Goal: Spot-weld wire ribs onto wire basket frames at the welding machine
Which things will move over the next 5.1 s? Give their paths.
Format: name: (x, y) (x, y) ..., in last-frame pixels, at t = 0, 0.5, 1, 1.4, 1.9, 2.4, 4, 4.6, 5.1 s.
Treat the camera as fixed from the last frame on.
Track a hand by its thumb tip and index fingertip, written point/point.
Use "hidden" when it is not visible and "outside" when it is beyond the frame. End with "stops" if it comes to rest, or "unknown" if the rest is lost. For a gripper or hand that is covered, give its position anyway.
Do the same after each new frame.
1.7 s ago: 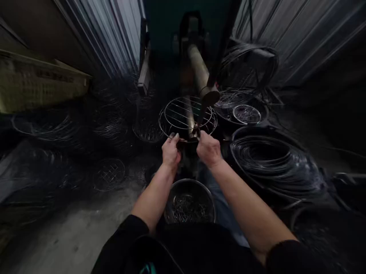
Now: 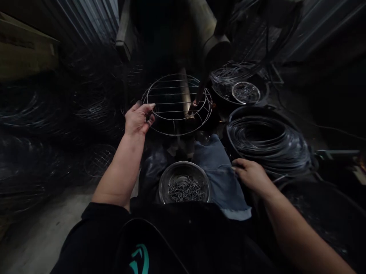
round wire basket frame: (177, 104) (181, 107) (180, 101) (181, 96) (182, 95) (182, 94) (177, 100) (180, 98) (181, 95)
left hand: (154, 104)/(143, 102) (158, 110)/(147, 108) (160, 107)/(150, 105) (159, 101)/(149, 98) (160, 98)/(150, 94) (160, 96)/(148, 91) (157, 98)/(146, 97) (159, 102)/(149, 100) (159, 100)/(149, 98)
right hand: (235, 169)/(231, 167) (227, 165)/(221, 164) (195, 125)/(194, 124) (195, 117)/(191, 115) (196, 118)/(196, 119) (196, 112)/(197, 113) (190, 180)/(186, 177) (196, 121)/(194, 118) (196, 118)/(195, 115)

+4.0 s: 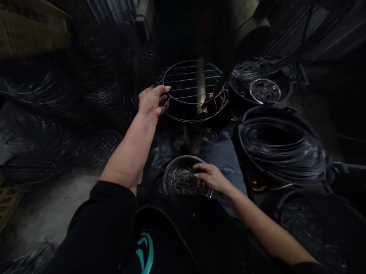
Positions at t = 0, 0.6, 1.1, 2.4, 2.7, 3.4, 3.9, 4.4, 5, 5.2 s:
round wire basket frame: (192, 91) (196, 89) (198, 85) (199, 85) (200, 88) (190, 97) (187, 97) (193, 95) (196, 91) (198, 89)
short wire rib: hidden hidden hidden hidden hidden hidden (201, 128) (220, 129) (209, 109) (210, 108)
left hand: (170, 87)/(159, 85) (173, 91)/(162, 89) (173, 89)/(163, 86) (174, 85)/(164, 83) (176, 85)/(167, 84) (163, 93)/(158, 92) (162, 94)/(152, 91) (169, 95)/(157, 90) (170, 94)/(159, 89) unknown
right hand: (195, 175)/(190, 172) (210, 115)/(208, 113) (212, 111)/(211, 109) (212, 105)/(211, 105) (212, 104)/(210, 105) (188, 183)/(183, 182) (205, 136)/(203, 134) (227, 130)/(223, 127) (211, 112)/(208, 109) (212, 111)/(211, 111)

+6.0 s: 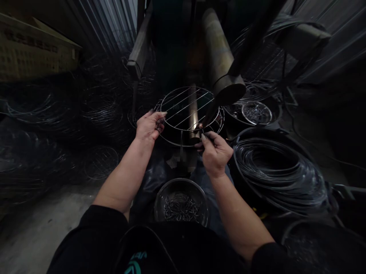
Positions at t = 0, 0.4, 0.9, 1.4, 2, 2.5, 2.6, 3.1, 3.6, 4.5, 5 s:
round wire basket frame: (189, 116) (189, 118) (185, 122) (186, 121) (187, 120) (185, 118) (185, 119) (187, 115) (188, 113) (183, 120) (183, 120)
left hand: (165, 113)/(156, 109) (164, 115)/(157, 117) (160, 118)/(152, 118) unknown
right hand: (203, 136)/(202, 135) (207, 141)/(205, 139) (184, 211)/(180, 212) (218, 190)/(215, 184) (219, 169)/(216, 166) (201, 141)/(200, 138) (199, 142)/(199, 139) (201, 139)/(202, 140) (202, 137)/(203, 137) (202, 151)/(199, 148) (187, 209)/(182, 209)

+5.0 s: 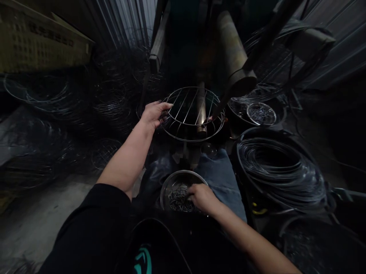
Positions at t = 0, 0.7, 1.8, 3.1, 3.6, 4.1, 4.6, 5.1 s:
round wire basket frame: (192, 113) (192, 115) (196, 109) (194, 112) (193, 113) (195, 112) (198, 111) (198, 107)
short wire rib: hidden (223, 164) (208, 128) hidden hidden hidden hidden hidden
short wire rib: hidden hidden hidden hidden hidden (218, 159) (207, 129) (208, 126)
left hand: (171, 105)/(164, 102) (173, 111)/(164, 109) (178, 108)/(168, 101) (177, 110)/(166, 111) (173, 105)/(164, 102) (174, 108)/(165, 106) (178, 109)/(167, 105) (179, 106)/(170, 102)
right hand: (192, 197)/(186, 197) (220, 171)/(225, 163) (210, 130)/(209, 131) (214, 136)/(212, 132) (191, 196)/(186, 195) (223, 163)/(223, 160) (209, 130)/(207, 128) (210, 128)/(208, 128)

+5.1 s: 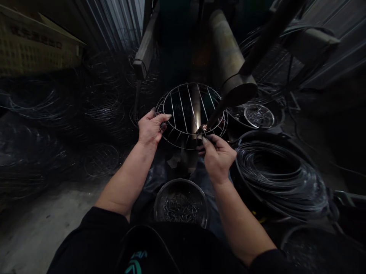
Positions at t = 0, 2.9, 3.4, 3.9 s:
round wire basket frame: (192, 116) (192, 124) (196, 136) (201, 133)
steel bowl of short wire ribs: (181, 206) (243, 207) outside outside
left hand: (170, 115)/(161, 110) (167, 128)/(160, 126) (173, 148)/(172, 145) (181, 147)/(179, 140)
right hand: (204, 139)/(203, 138) (280, 235)/(285, 224) unknown

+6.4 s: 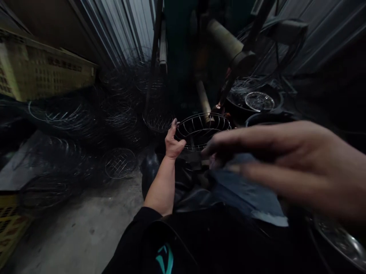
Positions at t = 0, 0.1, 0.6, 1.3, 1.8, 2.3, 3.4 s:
round wire basket frame: hidden (204, 131) (209, 134) (211, 142) (214, 144) (210, 118) (217, 121)
right hand: (234, 162)/(219, 143) (251, 137)/(243, 123) (263, 153)/(260, 145) (245, 145)/(237, 139) (232, 143)/(228, 140) (232, 121)/(232, 118) (233, 115)/(234, 114)

